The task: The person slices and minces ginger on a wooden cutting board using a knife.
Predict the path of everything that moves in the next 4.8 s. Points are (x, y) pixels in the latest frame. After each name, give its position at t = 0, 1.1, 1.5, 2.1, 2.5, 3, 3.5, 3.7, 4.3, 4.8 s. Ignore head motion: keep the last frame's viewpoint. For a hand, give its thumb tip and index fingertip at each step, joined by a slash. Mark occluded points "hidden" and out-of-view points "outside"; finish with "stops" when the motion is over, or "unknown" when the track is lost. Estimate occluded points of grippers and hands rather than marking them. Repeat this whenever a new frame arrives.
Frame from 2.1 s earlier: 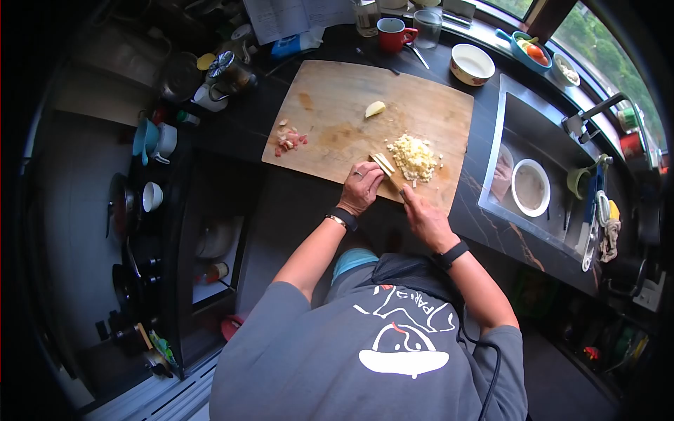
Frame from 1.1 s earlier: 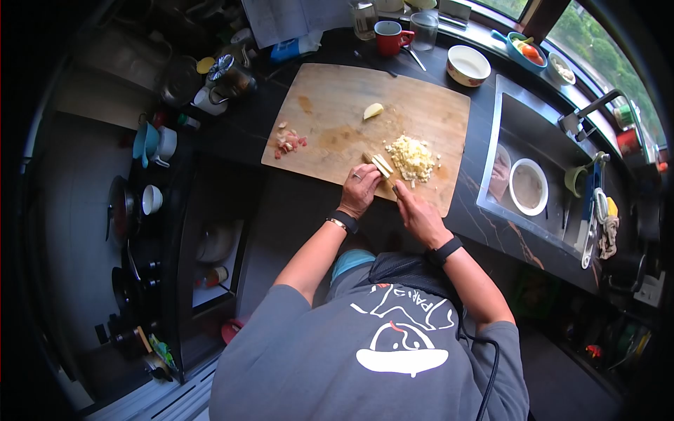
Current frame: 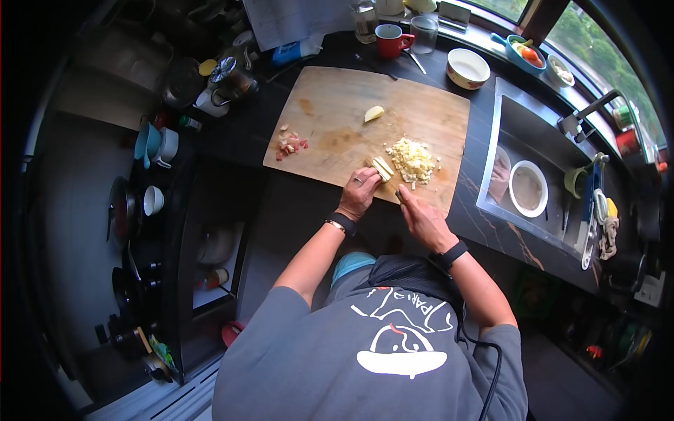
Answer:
kitchen knife: (393, 189) (396, 190) (387, 184) (415, 201) (391, 189) (401, 199) (402, 196) (392, 190) (404, 203) (397, 193)
right hand: (402, 208)/(400, 187) (409, 213)/(405, 190) (399, 207)/(398, 186) (432, 228)/(428, 207) (401, 211)/(400, 189) (413, 220)/(412, 199) (414, 220)/(411, 198) (403, 211)/(400, 190) (421, 232)/(419, 209) (410, 215)/(407, 194)

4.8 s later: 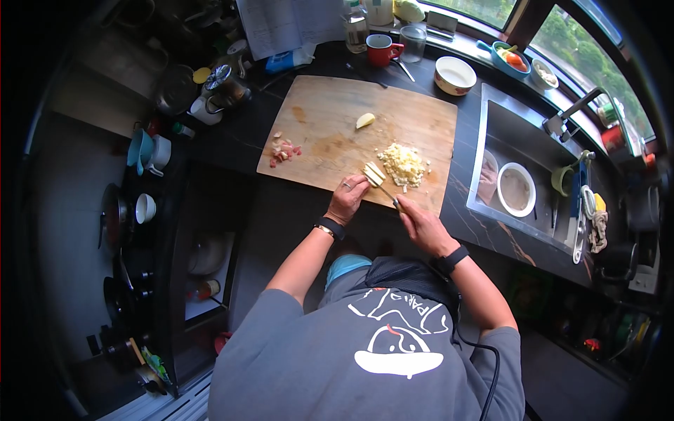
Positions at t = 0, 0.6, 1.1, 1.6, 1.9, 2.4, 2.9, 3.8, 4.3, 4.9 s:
kitchen knife: (390, 196) (376, 188) (416, 217) (389, 197) (378, 188) (417, 210) (414, 193) (408, 193) (398, 186) (395, 193)
right hand: (403, 216)/(400, 196) (389, 210)/(386, 189) (433, 242)/(427, 221) (401, 215)/(396, 197) (391, 208)/(388, 188) (435, 238)/(429, 218) (430, 219)/(427, 201) (423, 215)/(421, 197) (413, 211)/(410, 191) (407, 218)/(406, 194)

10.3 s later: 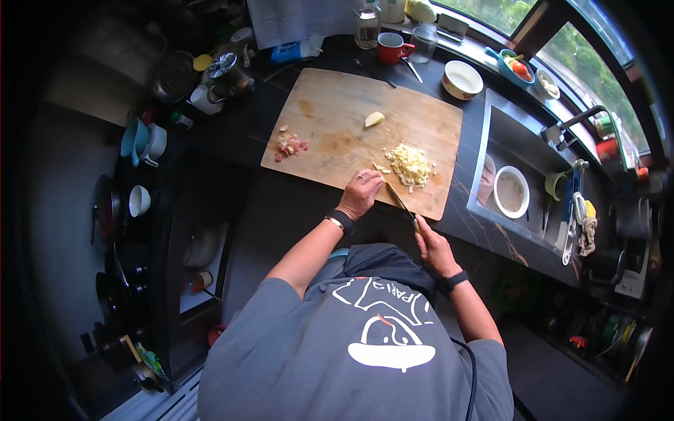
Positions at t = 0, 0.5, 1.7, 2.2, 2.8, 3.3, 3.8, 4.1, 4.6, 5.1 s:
kitchen knife: (405, 207) (395, 195) (395, 197) (393, 192) (396, 199) (388, 188) (403, 200) (394, 198) (390, 192) (397, 201)
right hand: (418, 235)/(418, 214) (404, 217)/(405, 195) (403, 220)/(404, 196) (401, 215)/(404, 194) (405, 224)/(405, 200) (395, 213)/(397, 190) (411, 224)/(413, 201) (404, 225)/(403, 201) (397, 215)/(400, 193) (404, 225)/(406, 202)

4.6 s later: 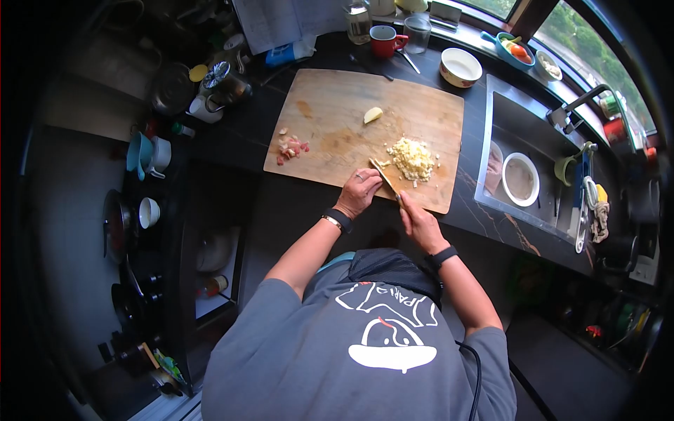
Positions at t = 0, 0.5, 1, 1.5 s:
kitchen knife: (393, 187) (401, 197) (388, 184) (405, 197)
right hand: (402, 211)/(404, 188) (409, 221)/(409, 197) (397, 210)/(398, 187) (415, 220)/(414, 199)

